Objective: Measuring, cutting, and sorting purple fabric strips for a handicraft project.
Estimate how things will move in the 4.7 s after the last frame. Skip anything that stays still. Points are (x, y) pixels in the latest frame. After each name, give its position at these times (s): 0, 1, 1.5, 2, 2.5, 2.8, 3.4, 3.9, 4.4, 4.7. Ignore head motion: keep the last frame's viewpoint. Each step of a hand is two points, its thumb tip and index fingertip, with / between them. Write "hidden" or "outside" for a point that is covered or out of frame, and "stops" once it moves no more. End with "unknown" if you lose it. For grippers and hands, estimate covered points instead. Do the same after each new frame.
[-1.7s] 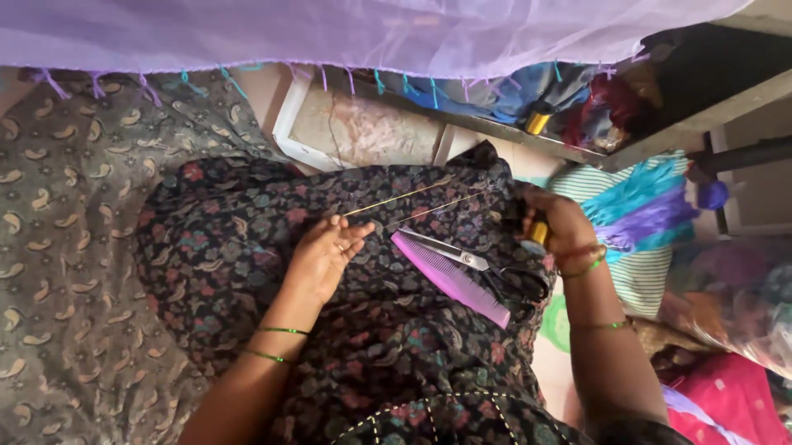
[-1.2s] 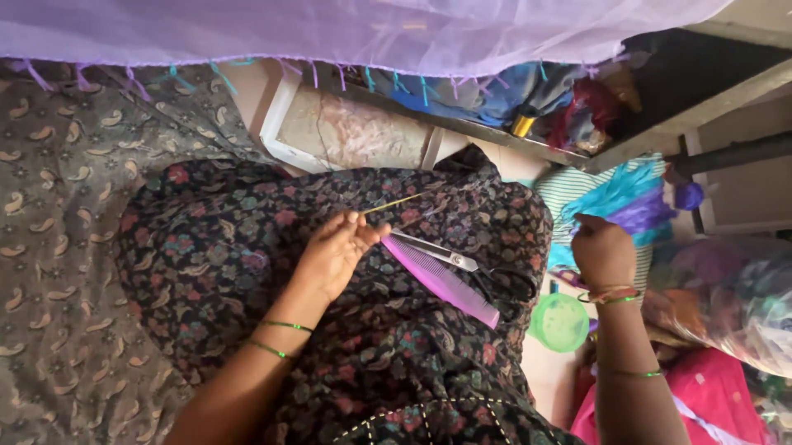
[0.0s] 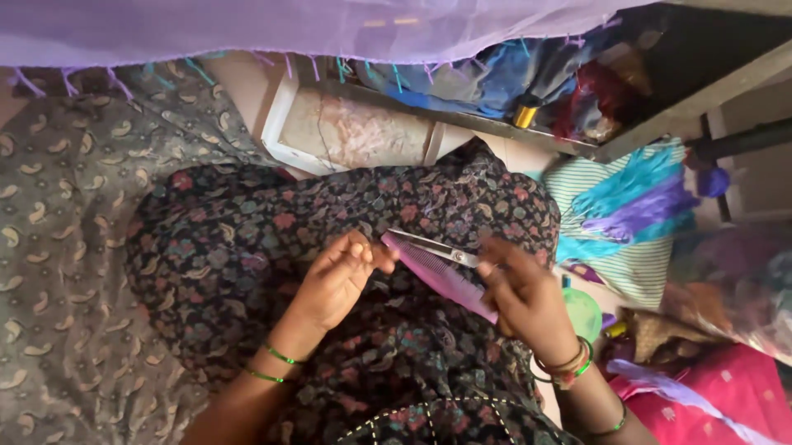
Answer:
gold thread spool: hidden (513, 267) (547, 166) (530, 195) (429, 320) (470, 238) (522, 204) (566, 176) (534, 174) (545, 201)
bundle of gold thread strands: (390, 226) (407, 238) (398, 211) (378, 216) (444, 237) (391, 231) (387, 215) (392, 223) (394, 221) (388, 221)
left hand: (359, 248)/(366, 256) (389, 262)/(391, 272) (333, 233)/(344, 245) (329, 241)/(336, 244) (397, 286)/(406, 286) (345, 245)/(353, 256) (331, 222)/(341, 231) (331, 232)/(340, 244) (327, 243)/(336, 248) (325, 237)/(333, 245)
right hand: (489, 268)/(494, 235) (561, 199)/(477, 197) (584, 127)/(539, 127) (541, 161)/(531, 159) (436, 289)/(381, 260) (506, 153)/(469, 151) (439, 267)/(440, 236) (586, 169)/(573, 154) (509, 173)/(523, 163) (519, 206)/(537, 176)

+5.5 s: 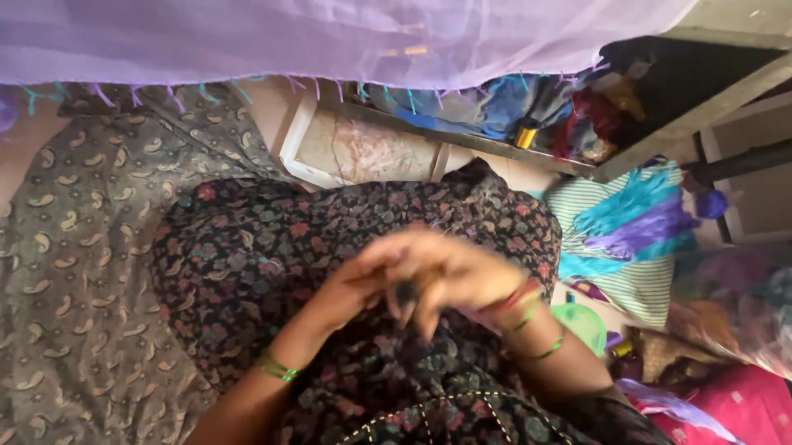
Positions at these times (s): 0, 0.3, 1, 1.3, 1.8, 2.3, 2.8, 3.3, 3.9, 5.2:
gold thread spool: (407, 295) (522, 185) (535, 191) (540, 216) (413, 321) (511, 216) (451, 238) (493, 216) (522, 200) (376, 364)
bundle of gold thread strands: (402, 226) (405, 224) (401, 225) (397, 230) (439, 255) (394, 236) (396, 233) (399, 231) (406, 230) hidden
left hand: (386, 262)/(392, 274) (340, 240)/(346, 247) (336, 240)/(341, 247) (340, 244)/(347, 249) (404, 283)/(404, 295) (335, 256)/(343, 264) (379, 273)/(388, 277) (343, 241)/(352, 252) (338, 244)/(343, 252) (412, 271)/(415, 271)
right hand: (428, 293)/(371, 246) (525, 165)/(524, 160) (545, 172)/(542, 171) (533, 209)/(538, 201) (408, 301)/(377, 277) (508, 195)/(505, 193) (453, 214)/(421, 197) (453, 247)/(448, 236) (525, 180)/(526, 176) (387, 341)/(360, 308)

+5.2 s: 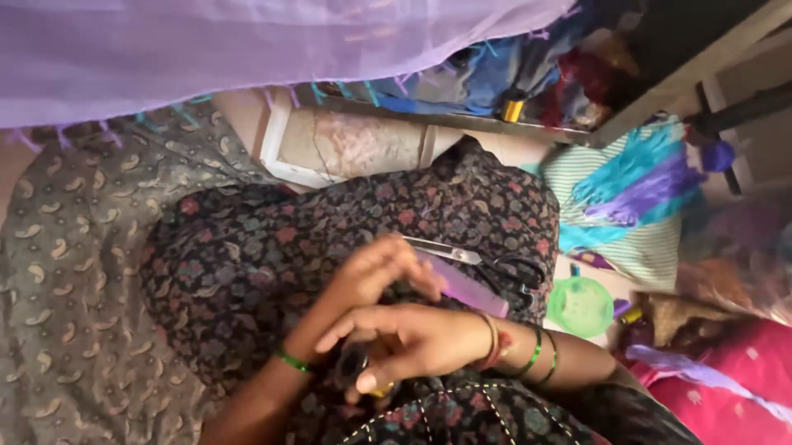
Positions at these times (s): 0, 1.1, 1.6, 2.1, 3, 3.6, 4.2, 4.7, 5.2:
gold thread spool: (365, 373) (479, 170) (398, 298) (506, 177) (499, 216) (494, 170) (355, 328) (520, 174) (389, 262)
bundle of gold thread strands: hidden (400, 237) (359, 227) (391, 219) (392, 224) (391, 232) (379, 219) (391, 217) (386, 218)
left hand: (398, 268)/(402, 268) (352, 252)/(360, 266) (352, 237)/(362, 250) (320, 238)/(326, 251) (326, 234)/(332, 243) (324, 250)/(332, 265) (376, 242)/(388, 237) (308, 219)/(314, 233) (366, 244)/(377, 256)
right hand: (373, 348)/(344, 316) (476, 176)/(459, 154) (396, 313)/(380, 280) (507, 157)/(511, 147) (494, 199)/(494, 184) (496, 168)/(480, 147) (353, 330)/(322, 285) (510, 177)/(506, 171) (381, 282)/(351, 235)

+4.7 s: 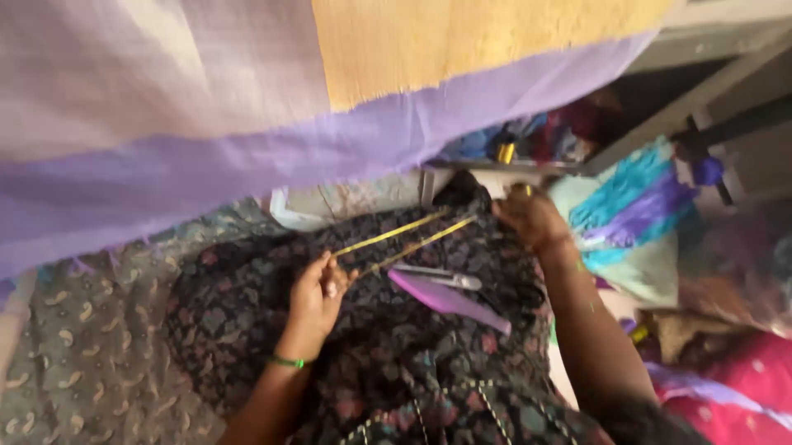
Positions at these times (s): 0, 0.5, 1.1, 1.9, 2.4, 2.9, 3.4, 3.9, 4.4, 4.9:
gold thread spool: (522, 190) (390, 281) (437, 271) (529, 210) (478, 181) (413, 299) (514, 194) (395, 338) (524, 224) (432, 301)
bundle of gold thread strands: (400, 241) (393, 243) (381, 245) (399, 234) (418, 247) (399, 231) (407, 238) (434, 258) (407, 241) (404, 237)
left hand: (322, 249)/(328, 262) (374, 268)/(384, 279) (343, 239)/(353, 249) (330, 242)/(338, 251) (363, 261)/(370, 274) (353, 233)/(363, 236) (337, 247)/(337, 265) (388, 245)/(394, 259) (334, 253)/(338, 264) (391, 269)/(405, 275)
right hand: (512, 193)/(508, 189) (383, 299)/(354, 259) (419, 283)/(409, 246) (525, 197)/(526, 192) (485, 171)/(472, 166) (413, 284)/(400, 274) (517, 171)/(514, 172) (385, 328)/(355, 304) (514, 205)/(514, 198) (426, 275)/(389, 254)

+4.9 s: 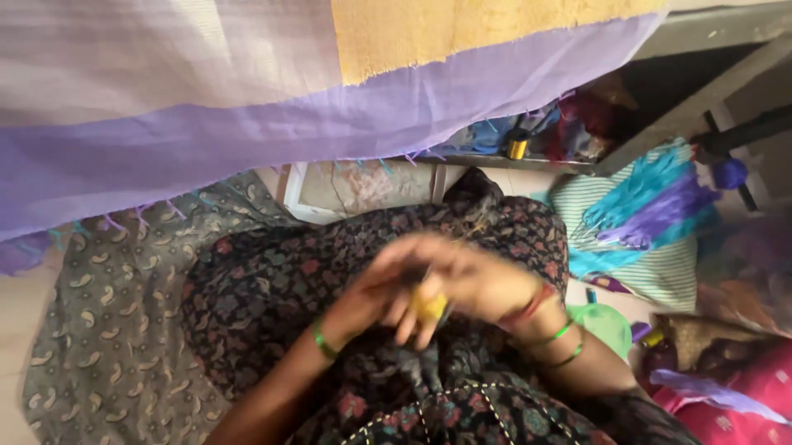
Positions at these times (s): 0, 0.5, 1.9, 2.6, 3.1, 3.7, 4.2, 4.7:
gold thread spool: (428, 303) (476, 246) (527, 200) (511, 186) (384, 343) (491, 238) (506, 179) (436, 330)
bundle of gold thread strands: (402, 238) (397, 232) (411, 241) (414, 237) (413, 257) (400, 237) (415, 249) (390, 259)
left hand: (389, 270)/(402, 276) (332, 242)/(338, 255) (337, 250)/(343, 262) (353, 259)/(361, 269) (390, 250)/(400, 262) (333, 249)/(337, 261) (366, 268)/(370, 284) (370, 245)/(382, 260)
right hand: (422, 276)/(386, 255) (473, 242)/(469, 226) (504, 210)/(508, 198) (508, 177)/(500, 166) (383, 357)/(353, 326) (486, 229)/(484, 213) (504, 179)/(489, 166) (439, 330)/(413, 298)

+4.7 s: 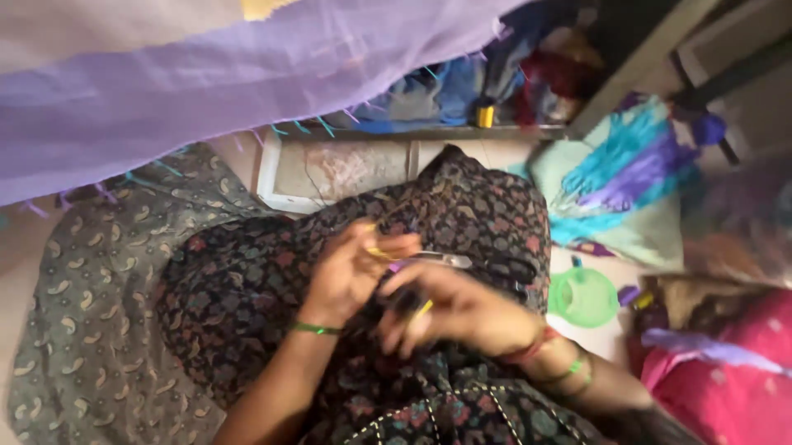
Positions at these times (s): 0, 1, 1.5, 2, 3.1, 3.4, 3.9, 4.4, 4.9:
gold thread spool: (415, 305) (402, 329) (482, 298) (520, 176) (478, 167) stops
bundle of gold thread strands: (375, 244) (434, 250) (403, 219) (390, 227) (376, 235) (453, 246) (406, 208) (396, 216) (395, 208)
black-handled steel scissors: (457, 261) (457, 261) (457, 261) (457, 261) (457, 261) (457, 261) (503, 277) (446, 276) (494, 245)
left hand: (354, 230)/(366, 245) (412, 260)/(417, 273) (378, 264)/(379, 264) (324, 245)/(336, 257) (410, 256)/(419, 235) (434, 247)/(436, 247) (399, 218)/(398, 220) (387, 226)/(385, 229) (363, 208)/(372, 214)
right hand: (423, 311)/(397, 280) (398, 373)/(372, 328) (481, 326)/(457, 308) (519, 171)/(532, 156) (386, 307)/(393, 300) (536, 225)/(524, 244) (538, 316)/(535, 294) (471, 336)/(475, 311) (494, 303)/(528, 280)

